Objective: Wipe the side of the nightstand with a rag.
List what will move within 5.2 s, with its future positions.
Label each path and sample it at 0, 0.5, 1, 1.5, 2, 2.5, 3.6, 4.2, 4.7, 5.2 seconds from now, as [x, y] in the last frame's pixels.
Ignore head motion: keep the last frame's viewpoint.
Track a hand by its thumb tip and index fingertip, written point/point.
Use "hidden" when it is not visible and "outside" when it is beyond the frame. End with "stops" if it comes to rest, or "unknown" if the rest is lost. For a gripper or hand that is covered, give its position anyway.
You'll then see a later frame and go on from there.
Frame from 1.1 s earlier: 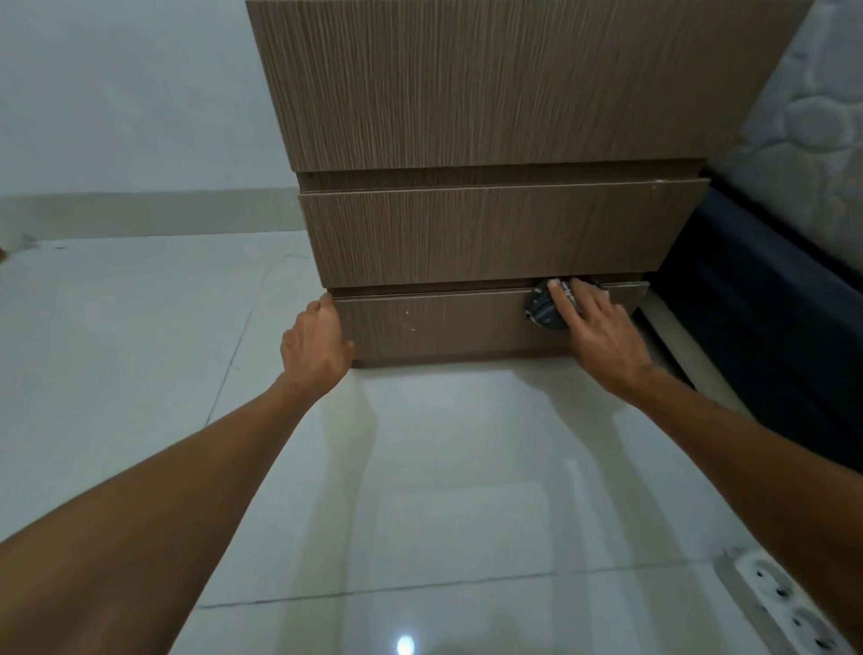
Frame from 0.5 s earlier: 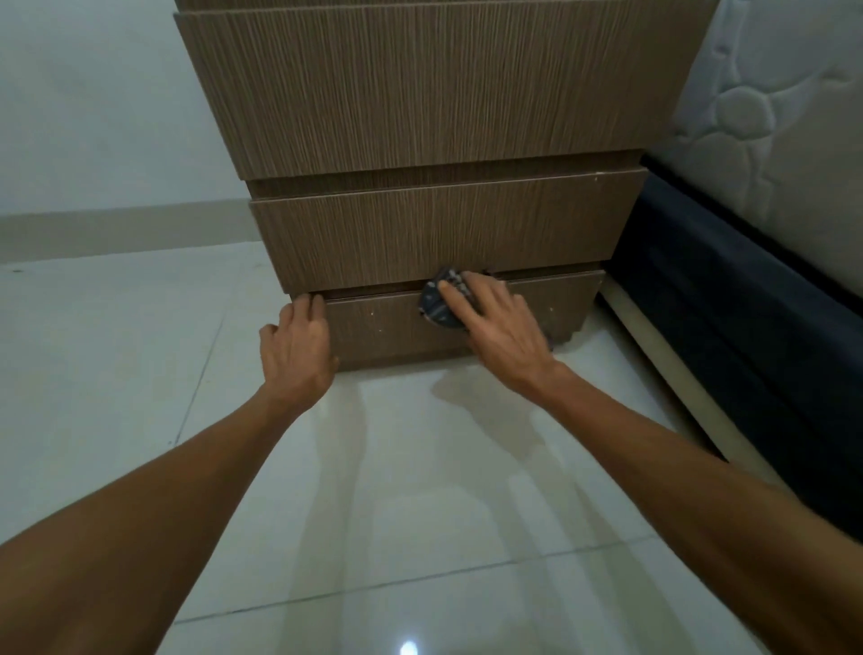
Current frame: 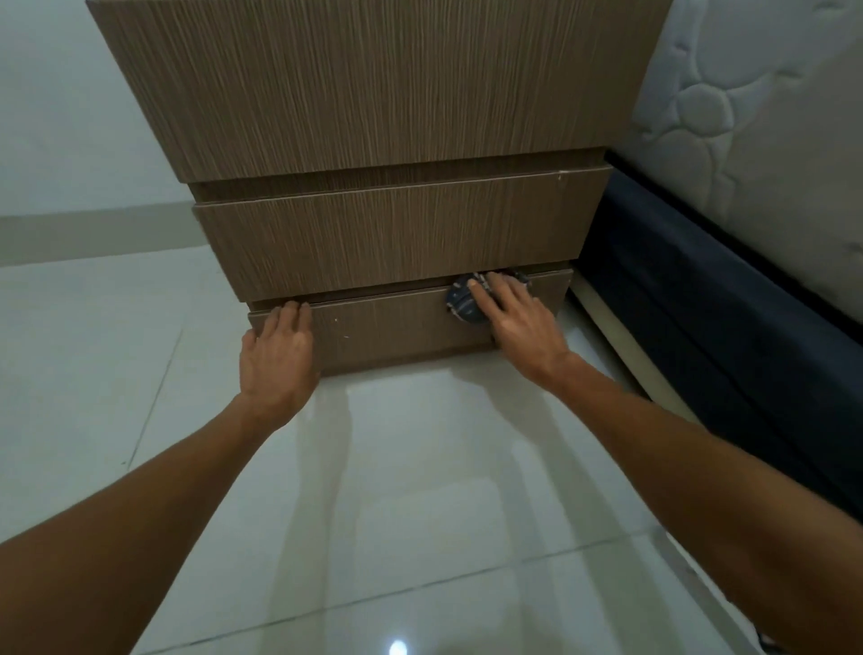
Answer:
dark plaid rag: [475, 297] [534, 295] [334, 314] [361, 328] [498, 310] [468, 333] [492, 320] [537, 308] [548, 316] [435, 354]
left hand: [298, 369]/[299, 311] [301, 364]/[305, 309] [252, 350]/[256, 307] [270, 371]/[280, 308] [347, 355]/[360, 293] [366, 355]/[379, 292] [375, 344]/[388, 297] [379, 345]/[387, 298] [380, 341]/[390, 294] [333, 356]/[359, 293]
right hand: [506, 337]/[482, 284] [549, 333]/[547, 278] [339, 341]/[301, 333] [390, 355]/[330, 365] [510, 339]/[457, 342] [465, 360]/[437, 347] [511, 309]/[529, 318] [559, 290]/[572, 287] [572, 311]/[584, 303] [444, 348]/[461, 343]

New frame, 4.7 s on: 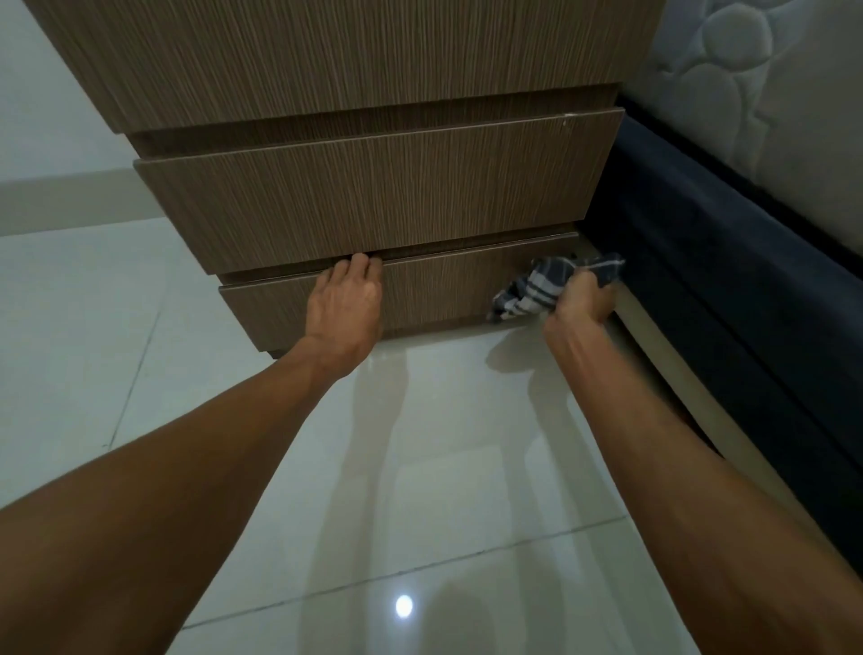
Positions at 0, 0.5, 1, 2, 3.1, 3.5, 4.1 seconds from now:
dark plaid rag: [547, 284] [425, 327] [305, 355] [507, 321] [516, 162] outside hidden
left hand: [363, 315]/[372, 263] [312, 333]/[337, 262] [256, 341]/[273, 281] [335, 323]/[360, 257] [493, 190]/[489, 154] outside unknown
right hand: [573, 278]/[587, 269] [435, 321]/[454, 315] [301, 350]/[305, 342] [528, 311]/[530, 308] [545, 151]/[565, 126] outside unknown

